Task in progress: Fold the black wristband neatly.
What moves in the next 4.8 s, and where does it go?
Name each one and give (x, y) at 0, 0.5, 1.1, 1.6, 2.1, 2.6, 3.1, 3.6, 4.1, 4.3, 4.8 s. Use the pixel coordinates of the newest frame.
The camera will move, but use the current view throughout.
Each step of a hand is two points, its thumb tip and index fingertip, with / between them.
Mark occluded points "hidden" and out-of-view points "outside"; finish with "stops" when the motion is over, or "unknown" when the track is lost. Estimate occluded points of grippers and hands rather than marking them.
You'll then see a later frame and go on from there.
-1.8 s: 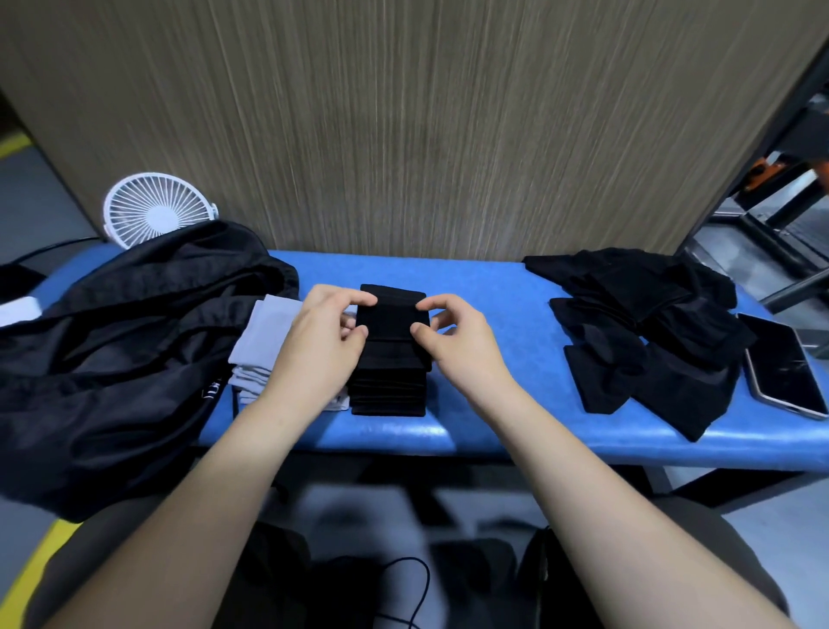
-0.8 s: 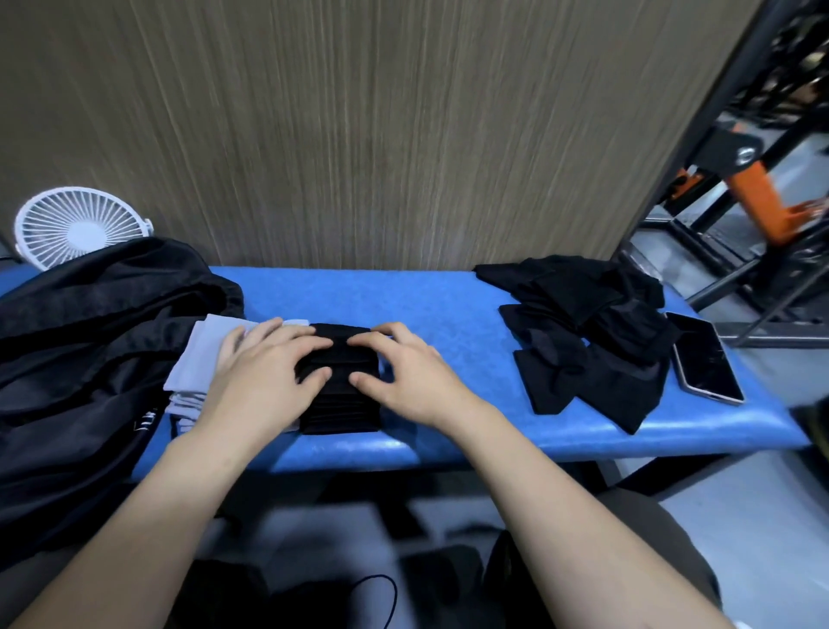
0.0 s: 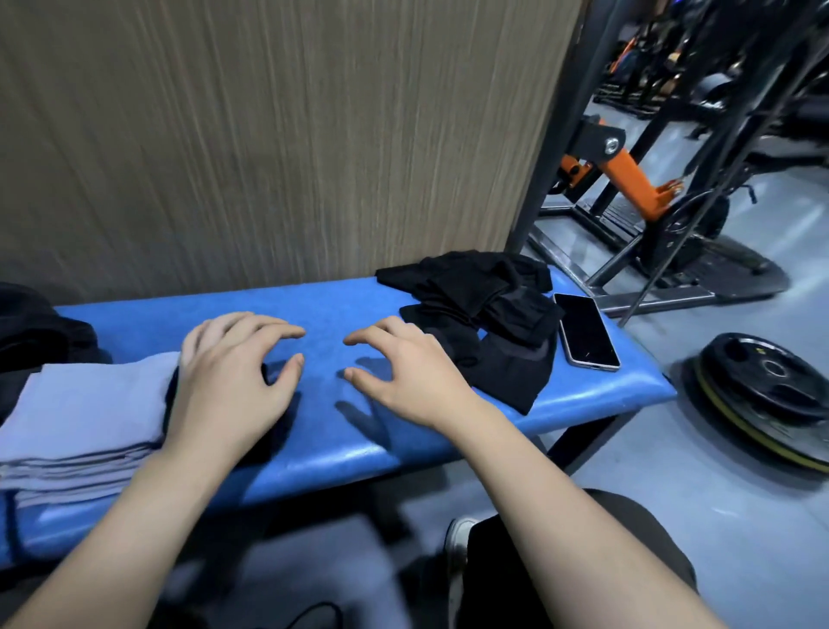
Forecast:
black wristband: (466, 285) (466, 285) (466, 285) (456, 284) (458, 272) (387, 276) (325, 298) (318, 304) (309, 291) (292, 291) (288, 323)
left hand: (294, 358)/(297, 337) (385, 356)/(383, 333) (404, 337)/(401, 304) (403, 341)/(399, 308) (400, 339)/(396, 306) (368, 304)/(351, 262) (312, 321)/(295, 248) (291, 328)/(296, 259) (282, 319)/(284, 253) (266, 321)/(267, 255) (255, 344)/(279, 291)
right hand: (346, 368)/(348, 340) (484, 325)/(500, 296) (450, 307)/(480, 277) (451, 302)/(471, 275) (484, 277)/(475, 262) (417, 286)/(416, 263) (368, 327)/(363, 284) (354, 351)/(348, 292) (379, 316)/(366, 263) (396, 312)/(378, 255) (375, 347)/(359, 305)

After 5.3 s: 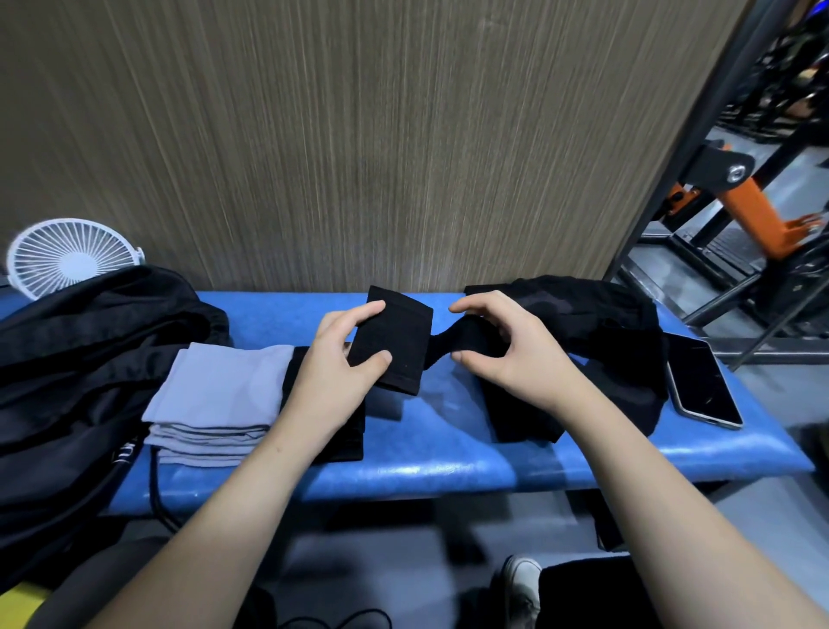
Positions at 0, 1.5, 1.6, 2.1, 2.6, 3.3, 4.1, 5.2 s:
black wristband: (392, 340) (390, 351) (390, 351) (396, 356) (401, 349) (399, 347) (394, 353) (319, 372)
left hand: (393, 355)/(393, 303) (366, 341)/(382, 295) (366, 339)/(380, 294) (381, 340)/(384, 297) (395, 345)/(389, 311) (386, 343)/(376, 307) (363, 338)/(368, 316) (291, 374)/(304, 347)
right hand: (456, 357)/(453, 316) (431, 372)/(426, 327) (428, 377)/(429, 323) (419, 368)/(422, 330) (423, 354)/(424, 310) (425, 343)/(426, 317) (420, 346)/(421, 321) (334, 385)/(334, 352)

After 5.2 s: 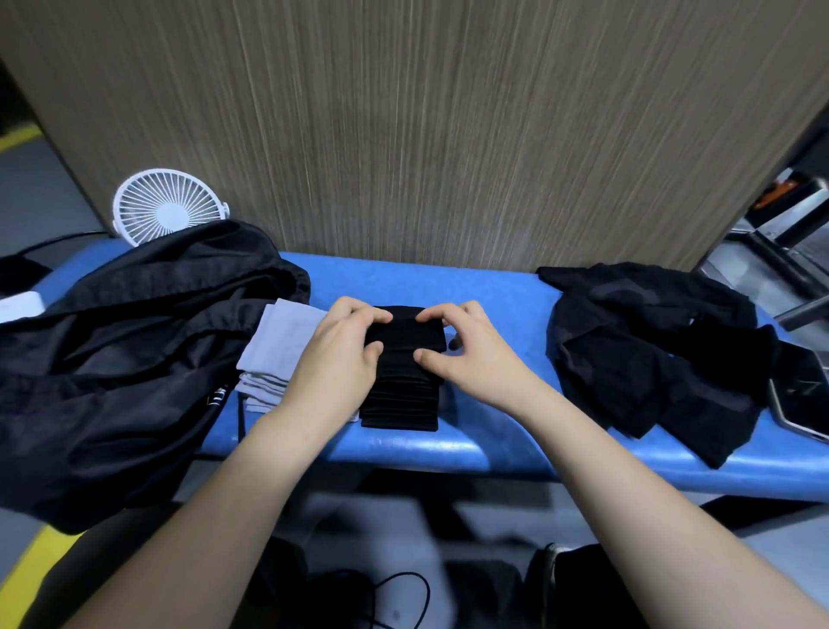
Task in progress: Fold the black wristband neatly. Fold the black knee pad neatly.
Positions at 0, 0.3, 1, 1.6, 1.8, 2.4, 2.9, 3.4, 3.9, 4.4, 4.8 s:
black knee pad: (606, 366) (606, 366) (606, 366) (606, 366) (626, 376) (641, 370) (662, 359) (669, 321) (640, 326) (612, 334) (595, 320)
left hand: (375, 338)/(389, 314) (391, 362)/(398, 326) (476, 342)/(476, 317) (600, 383)/(604, 353) (602, 394)/(591, 355) (615, 399)/(637, 346) (636, 394)/(642, 337) (605, 370)/(606, 334) (524, 339)/(560, 312) (513, 297)/(528, 288) (506, 306)/(518, 262)
right hand: (416, 355)/(416, 321) (406, 368)/(405, 323) (486, 366)/(485, 327) (651, 399)/(654, 351) (656, 420)/(657, 362) (673, 391)/(680, 360) (715, 349)/(711, 329) (747, 297)/(755, 268) (744, 294)/(757, 266) (712, 316)/(713, 292) (702, 320)/(708, 300)

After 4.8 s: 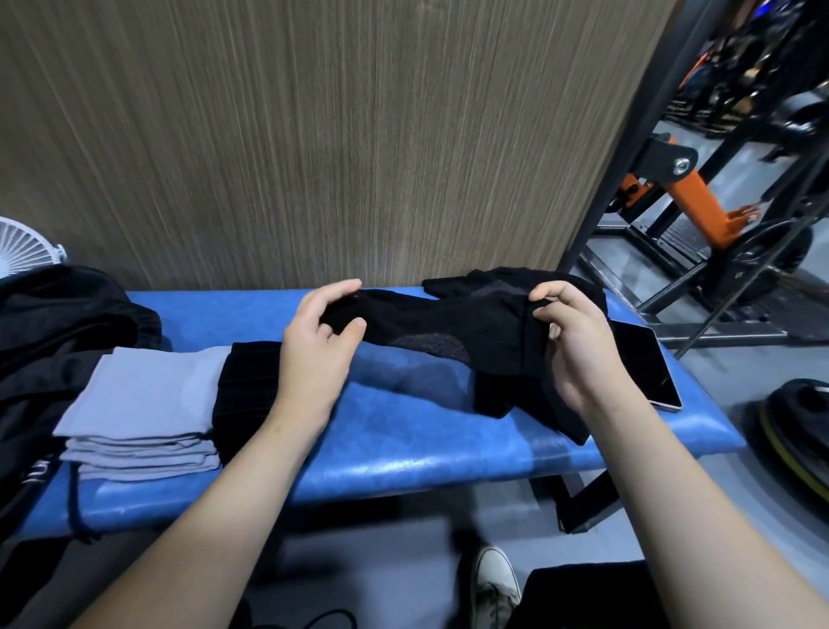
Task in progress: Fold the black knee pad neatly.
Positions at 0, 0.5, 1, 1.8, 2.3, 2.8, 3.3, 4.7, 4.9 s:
black knee pad: (443, 329) (458, 351) (449, 376) (463, 389) (446, 398) (433, 408) (367, 424) (403, 421) (403, 421)
left hand: (358, 327)/(360, 283) (370, 338)/(368, 303) (378, 372)/(392, 351) (398, 381)/(406, 346) (370, 391)/(384, 355) (370, 392)/(379, 355) (373, 388)/(377, 360) (382, 410)/(363, 362) (395, 393)/(377, 345)
right hand: (534, 318)/(531, 301) (538, 318)/(521, 304) (517, 333)/(499, 321) (520, 370)/(514, 342) (520, 363)/(513, 348) (468, 362)/(461, 329) (382, 395)/(372, 363) (433, 411)/(436, 365) (469, 416)/(475, 380)

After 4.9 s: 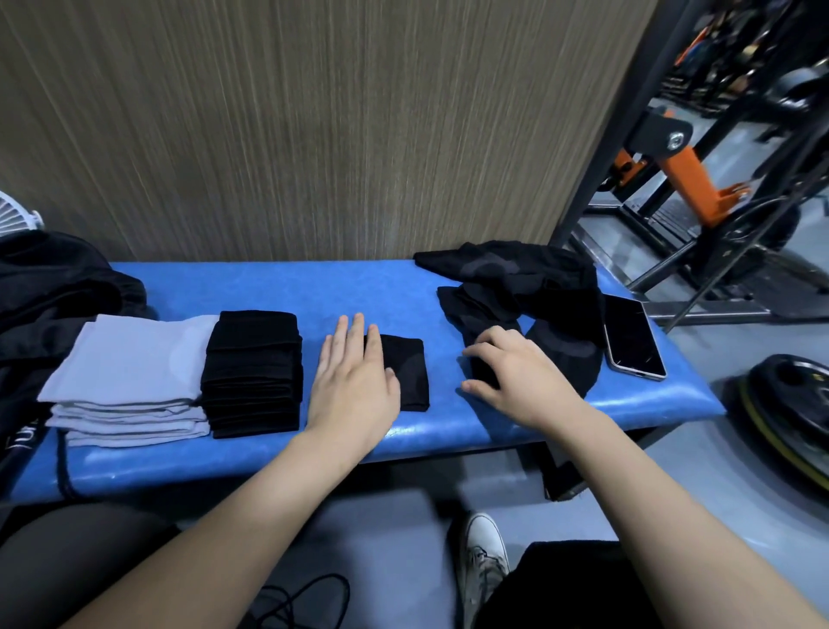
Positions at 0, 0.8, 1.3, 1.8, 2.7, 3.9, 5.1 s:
black knee pad: (477, 319) (498, 310) (501, 292) (511, 276) (466, 310) (428, 362) (355, 365)
left hand: (386, 362)/(368, 314) (453, 363)/(441, 304) (495, 383)/(437, 293) (433, 337)/(444, 304) (387, 354)/(386, 327) (358, 387)/(360, 370) (352, 424)/(357, 425)
right hand: (460, 385)/(466, 350) (519, 307)/(507, 295) (557, 276)/(550, 271) (575, 270)/(566, 231) (552, 332)/(537, 300) (513, 339)/(496, 330) (354, 331)/(351, 318)

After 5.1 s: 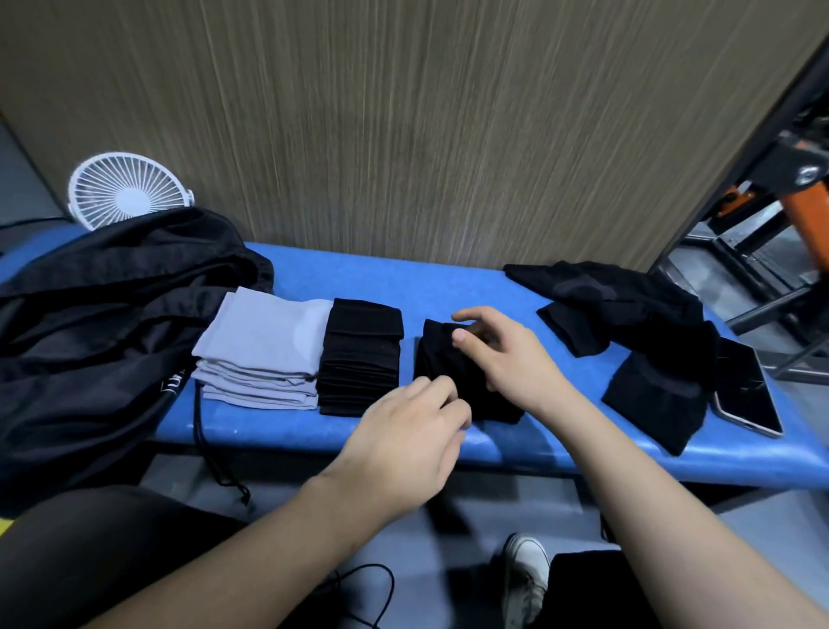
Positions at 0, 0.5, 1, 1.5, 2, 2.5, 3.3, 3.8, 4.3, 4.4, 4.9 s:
black knee pad: (460, 367) (478, 371) (465, 375) (452, 374) (425, 369) stops
black knee pad: (667, 383) (667, 383) (667, 383) (667, 383) (667, 383) (667, 383) (658, 361) (638, 337) (625, 330) (616, 329) (522, 357)
left hand: (456, 424)/(456, 426) (460, 365)/(449, 353) (442, 373)/(442, 342) (431, 372)/(442, 346) (565, 380)/(540, 355) (618, 398)/(601, 358) (651, 407)/(612, 331) (554, 388)/(572, 359) (539, 323)/(549, 315) (536, 333)/(541, 318) (445, 347)/(462, 339)
right hand: (459, 335)/(456, 321) (499, 382)/(493, 352) (497, 397)/(490, 352) (476, 386)/(470, 344) (583, 402)/(587, 369) (696, 353)/(732, 318) (703, 304)/(706, 307) (727, 325)/(743, 309) (707, 340)/(690, 315) (693, 337)/(677, 317) (611, 353)/(592, 338)

